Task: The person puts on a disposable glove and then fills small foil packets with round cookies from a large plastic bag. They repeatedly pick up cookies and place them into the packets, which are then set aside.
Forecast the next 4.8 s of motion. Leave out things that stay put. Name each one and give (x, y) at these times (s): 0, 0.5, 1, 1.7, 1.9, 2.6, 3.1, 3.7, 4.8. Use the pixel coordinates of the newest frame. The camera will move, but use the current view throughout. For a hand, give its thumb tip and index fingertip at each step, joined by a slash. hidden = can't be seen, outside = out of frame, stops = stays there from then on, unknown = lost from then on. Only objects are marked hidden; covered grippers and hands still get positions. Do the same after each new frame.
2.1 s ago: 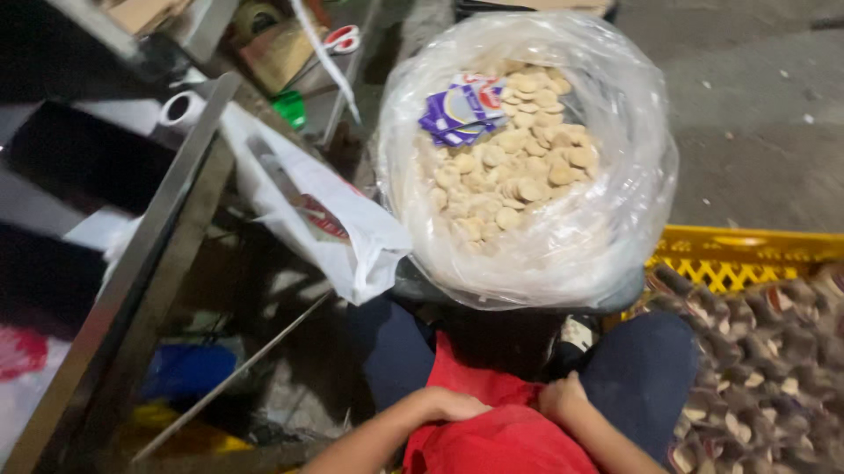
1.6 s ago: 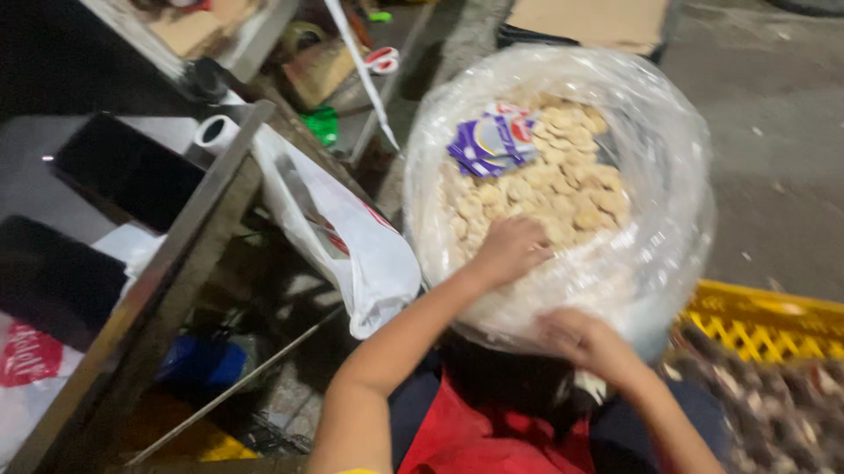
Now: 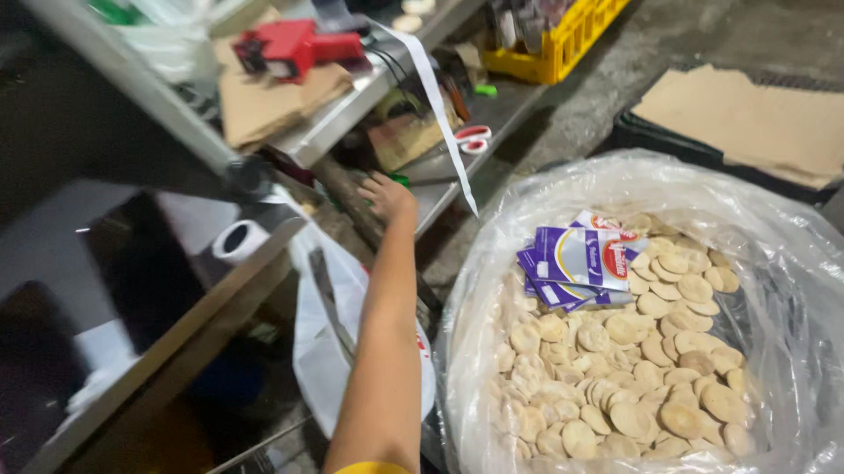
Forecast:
green pack of disposable gloves: (400, 182) (404, 188) (437, 193) (578, 430) (562, 435) (551, 450) (549, 417) (544, 445) (540, 420)
left hand: (397, 181)/(370, 164) (440, 192)/(429, 193) (425, 179)/(402, 177) (556, 428)/(548, 384) (542, 448)/(532, 379) (530, 404)/(542, 379) (558, 434)/(548, 418) (521, 424)/(535, 426) (529, 401)/(527, 405)

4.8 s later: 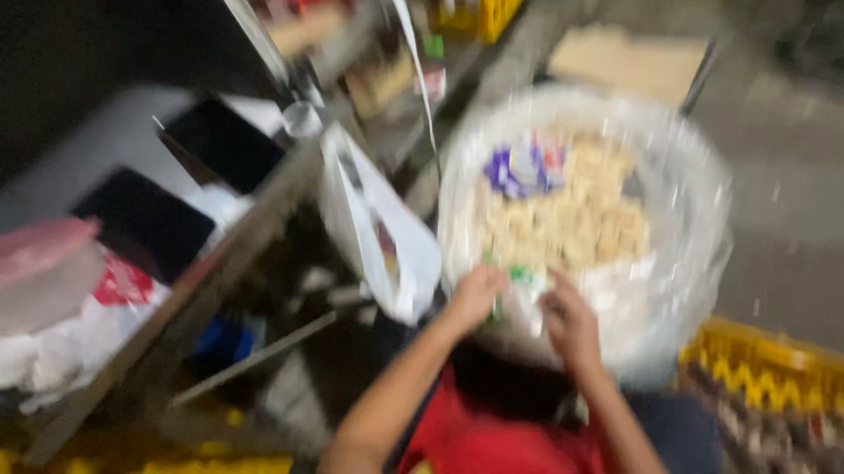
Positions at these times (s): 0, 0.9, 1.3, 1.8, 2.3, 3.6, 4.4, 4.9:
green pack of disposable gloves: (514, 290) (506, 292) (507, 291) (488, 297) (494, 275) (494, 254) stops
left hand: (504, 280)/(502, 286) (511, 311)/(506, 309) (493, 285)/(498, 294) (525, 302)/(525, 305) (504, 300)/(515, 281) (509, 296)/(520, 273) (506, 268)/(512, 272) (523, 281)/(527, 280)
right hand: (545, 307)/(546, 293) (531, 325)/(533, 306) (537, 327)/(538, 313) (531, 315)/(535, 300) (562, 307)/(557, 302) (585, 275)/(587, 262) (622, 293)/(638, 274) (580, 299)/(574, 297)

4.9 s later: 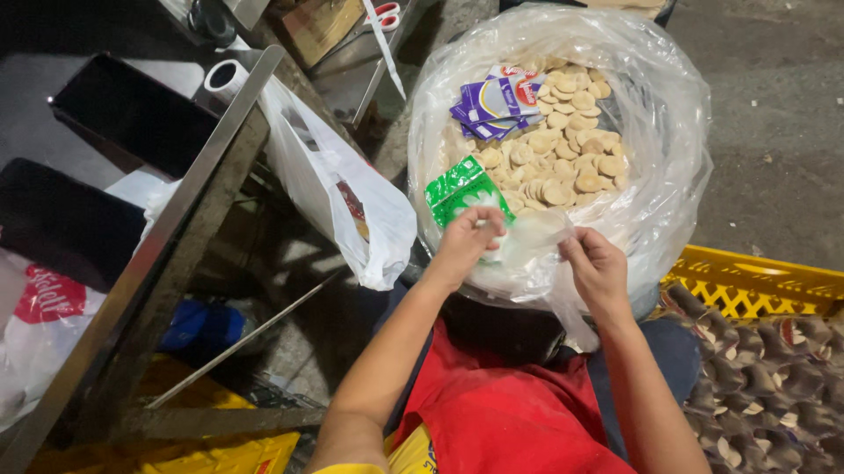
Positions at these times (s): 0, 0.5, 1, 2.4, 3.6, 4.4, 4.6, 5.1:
left hand: (504, 229)/(508, 227) (518, 242)/(522, 239) (516, 236)/(518, 239) (507, 234)/(507, 243) (588, 301)/(591, 282) (601, 309)/(603, 289) (607, 303)/(617, 294) (587, 283)/(591, 276)
right hand: (563, 240)/(557, 238) (569, 240)/(561, 249) (587, 249)/(584, 236) (566, 270)/(572, 262) (601, 251)/(593, 227) (635, 258)/(612, 223) (605, 251)/(587, 222) (569, 258)/(570, 230)

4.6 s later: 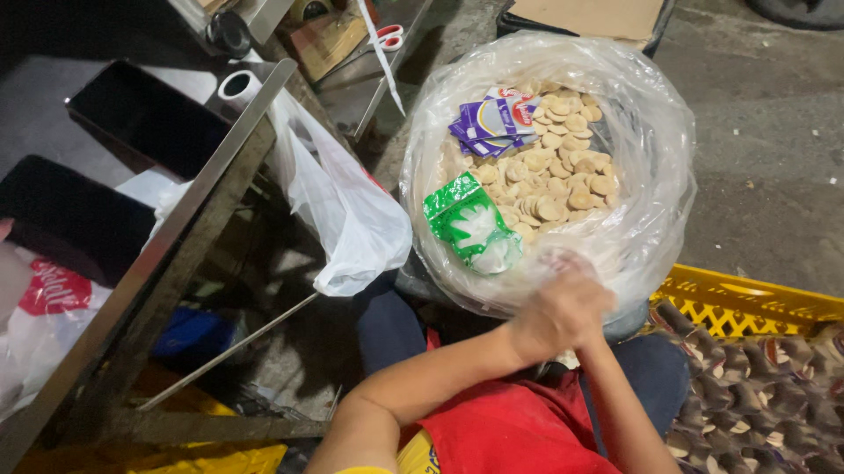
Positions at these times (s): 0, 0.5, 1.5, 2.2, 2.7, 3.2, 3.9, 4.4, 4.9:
left hand: (597, 316)/(606, 307) (578, 296)/(581, 289) (575, 310)/(579, 306) (617, 347)/(625, 333) (578, 331)/(594, 319) (588, 345)/(598, 338) (544, 225)/(546, 226) (589, 319)/(606, 310) (593, 362)/(592, 354)
right hand: (595, 266)/(579, 239) (561, 273)/(562, 245) (631, 252)/(586, 239) (601, 268)/(603, 241) (653, 277)/(622, 233) (700, 286)/(629, 229) (664, 279)/(606, 244) (698, 265)/(636, 216) (681, 258)/(660, 249)

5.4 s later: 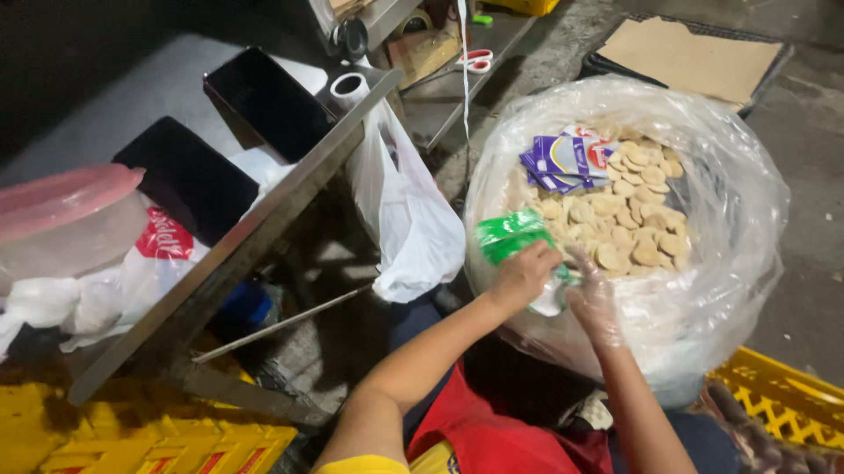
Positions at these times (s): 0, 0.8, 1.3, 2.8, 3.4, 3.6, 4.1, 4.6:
green pack of disposable gloves: (520, 248) (423, 94) stops
purple foil packet: (571, 155) (571, 155) (573, 165) (511, 188) (558, 213) (562, 213) (567, 218) (609, 253)
purple foil packet: hidden hidden hidden (605, 155) (587, 156) stops
left hand: (550, 269)/(561, 258) (433, 100)/(407, 83) (540, 185)/(536, 183) (532, 209)/(528, 208) (564, 238)/(566, 239) (566, 240)/(571, 236) (588, 258)/(584, 248) (572, 242)/(572, 235)
right hand: (566, 282)/(571, 250) (724, 269)/(728, 261) (717, 266)/(720, 257) (605, 179)/(614, 178) (601, 258)/(607, 260) (577, 269)/(572, 266) (594, 265)/(595, 266) (612, 244)/(605, 235)

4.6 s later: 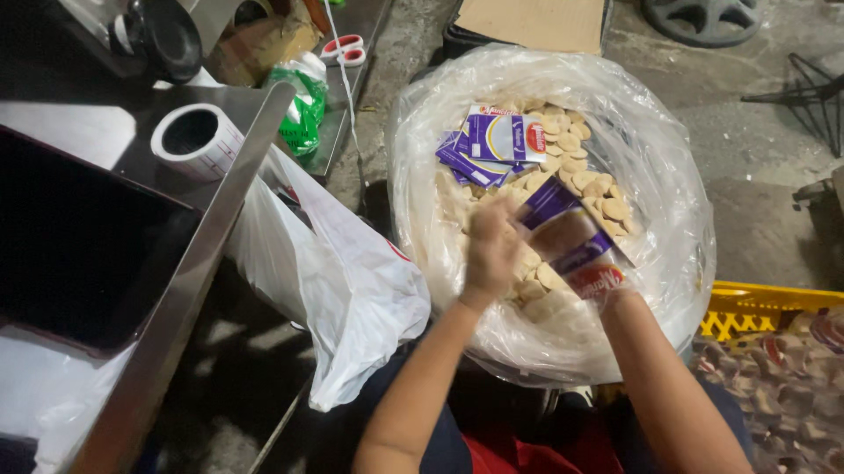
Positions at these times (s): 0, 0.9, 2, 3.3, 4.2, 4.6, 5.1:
purple foil packet: (570, 238) (491, 217) (529, 226) (496, 203) (497, 197) (503, 230) (534, 250)
left hand: (536, 241)/(534, 234) (429, 200)/(439, 202) (470, 200)/(476, 203) (434, 191)/(448, 190) (448, 191)/(460, 187) (450, 195)/(466, 190) (480, 206)/(483, 218)
right hand: (553, 223)/(539, 214) (588, 226)/(588, 229) (561, 239)/(550, 219) (556, 256)/(560, 251) (601, 179)/(597, 178) (556, 260)/(561, 246) (574, 285)/(557, 270)

